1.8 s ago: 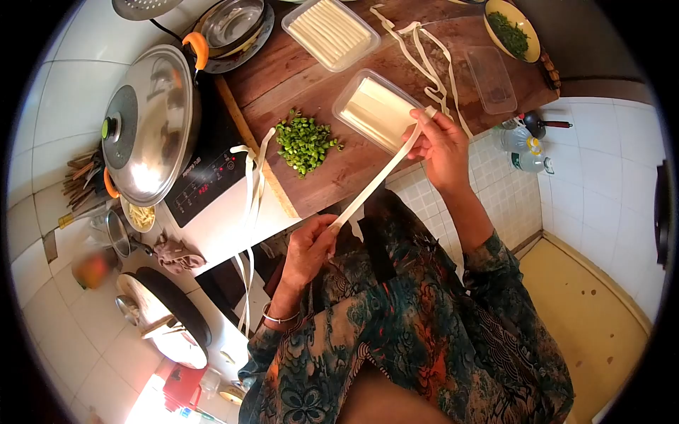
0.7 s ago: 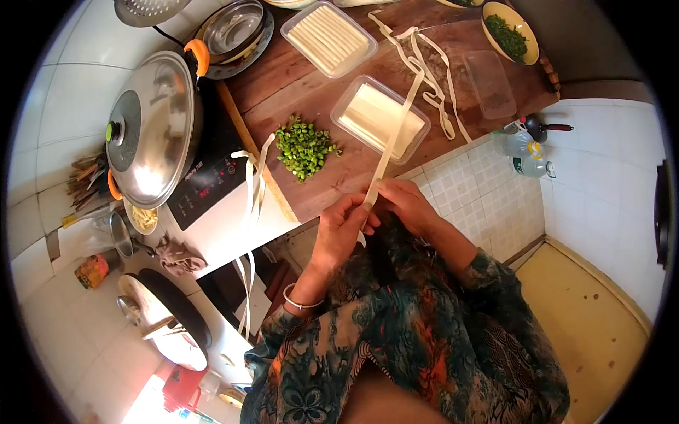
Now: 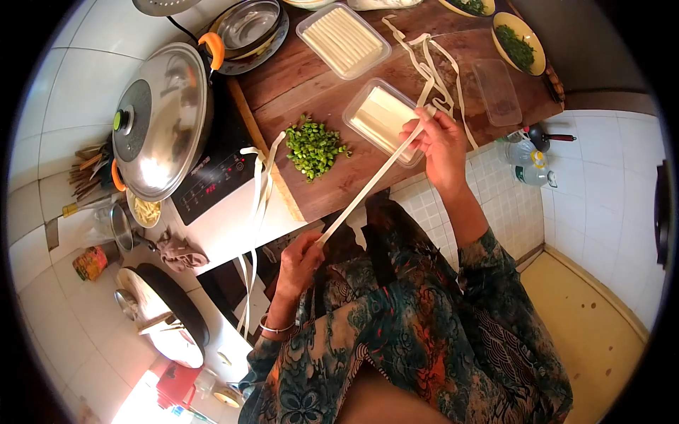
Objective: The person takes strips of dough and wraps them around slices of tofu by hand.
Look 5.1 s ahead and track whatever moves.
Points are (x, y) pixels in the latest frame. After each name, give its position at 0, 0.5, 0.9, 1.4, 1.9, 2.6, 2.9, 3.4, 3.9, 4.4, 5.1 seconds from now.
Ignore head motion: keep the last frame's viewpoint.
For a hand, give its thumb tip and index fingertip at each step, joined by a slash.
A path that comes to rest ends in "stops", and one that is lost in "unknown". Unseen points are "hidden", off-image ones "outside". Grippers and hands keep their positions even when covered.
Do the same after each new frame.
long flat dough strip: (380, 174) (384, 153) (326, 218) (351, 218) (371, 209) (428, 184) (422, 145) (403, 148) (404, 166) (411, 168) (412, 168)
left hand: (320, 245)/(324, 239) (299, 253)/(303, 253) (322, 235)/(329, 229) (352, 242)/(356, 219) (344, 254)/(351, 248) (333, 258)/(330, 245) (358, 205)/(362, 198) (362, 229)/(364, 218) (364, 243)/(362, 227) (361, 247)/(360, 229) (354, 244)/(351, 235)
right hand: (426, 111)/(418, 114) (465, 52)/(461, 50) (433, 97)/(427, 101) (366, 233)/(353, 235) (381, 183)/(366, 182) (527, 89)/(508, 74) (476, 80)/(467, 81) (375, 206)/(363, 205) (404, 164)/(394, 163) (419, 152)/(410, 150) (429, 141)/(422, 142)

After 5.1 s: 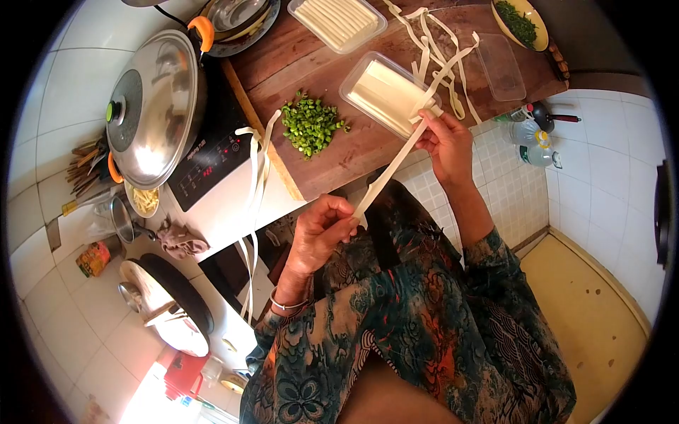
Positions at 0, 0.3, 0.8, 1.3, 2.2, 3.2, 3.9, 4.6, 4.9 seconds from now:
long flat dough strip: (412, 140) (410, 139) (403, 136) (391, 139) (395, 135) (405, 126) stops
left hand: (353, 221)/(350, 211) (347, 220)/(346, 211) (340, 216)/(339, 207) (332, 225)/(332, 210) (341, 200)/(346, 202) (346, 217)/(352, 211) (348, 196)/(357, 200) (345, 191)/(342, 167) (353, 197)/(355, 191)
right hand: (429, 112)/(422, 113) (428, 113)/(421, 114) (413, 144)/(396, 147) (365, 197)/(351, 218) (351, 186)/(346, 185) (380, 156)/(371, 151) (366, 172)/(358, 165) (363, 172)/(357, 163) (362, 179)/(357, 175)

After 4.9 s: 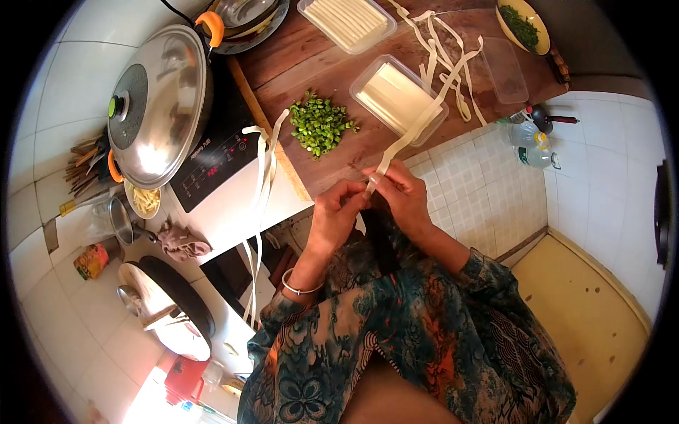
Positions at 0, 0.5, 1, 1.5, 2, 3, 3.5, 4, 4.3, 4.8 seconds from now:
long flat dough strip: (414, 130) (417, 129) (420, 125) (415, 122) (412, 131) (409, 127) (413, 135) (398, 134) stops
left hand: (365, 197)/(367, 191) (351, 211)/(351, 190) (382, 186)/(382, 161) (386, 179)/(384, 157) (379, 189)/(382, 191) (388, 174)/(396, 174) (378, 191)/(380, 181) (387, 186)/(389, 160) (370, 184)/(373, 175) (359, 195)/(364, 191)
right hand: (374, 179)/(369, 175) (396, 156)/(385, 154) (386, 174)/(382, 167) (388, 164)/(379, 157) (405, 143)/(394, 137) (404, 139)/(394, 133) (426, 113)/(414, 108) (391, 158)/(382, 149) (397, 139)/(389, 137) (431, 87)/(424, 85)

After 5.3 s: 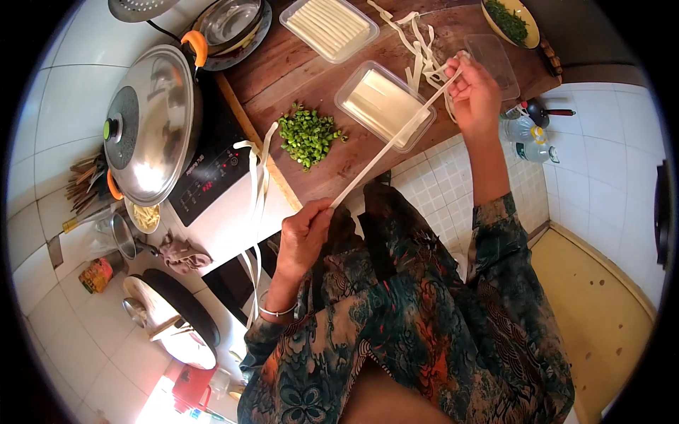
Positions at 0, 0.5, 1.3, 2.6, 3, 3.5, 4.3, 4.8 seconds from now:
long flat dough strip: (397, 138) (340, 178) (325, 194) (197, 314) (165, 319) (153, 308) (190, 327) (161, 357)
left hand: (327, 214)/(332, 203) (338, 185)/(353, 180) (300, 176)/(302, 158) (149, 328)/(148, 313) (108, 386)/(97, 371) (100, 359)/(94, 347) (178, 356)/(162, 348) (144, 376)/(134, 360)
right hand: (465, 60)/(460, 56) (354, 210)/(346, 210) (369, 232)/(367, 229) (292, 292)/(279, 282) (330, 249)/(330, 242) (258, 225)/(254, 220) (169, 322)/(169, 310) (187, 349)/(190, 336)

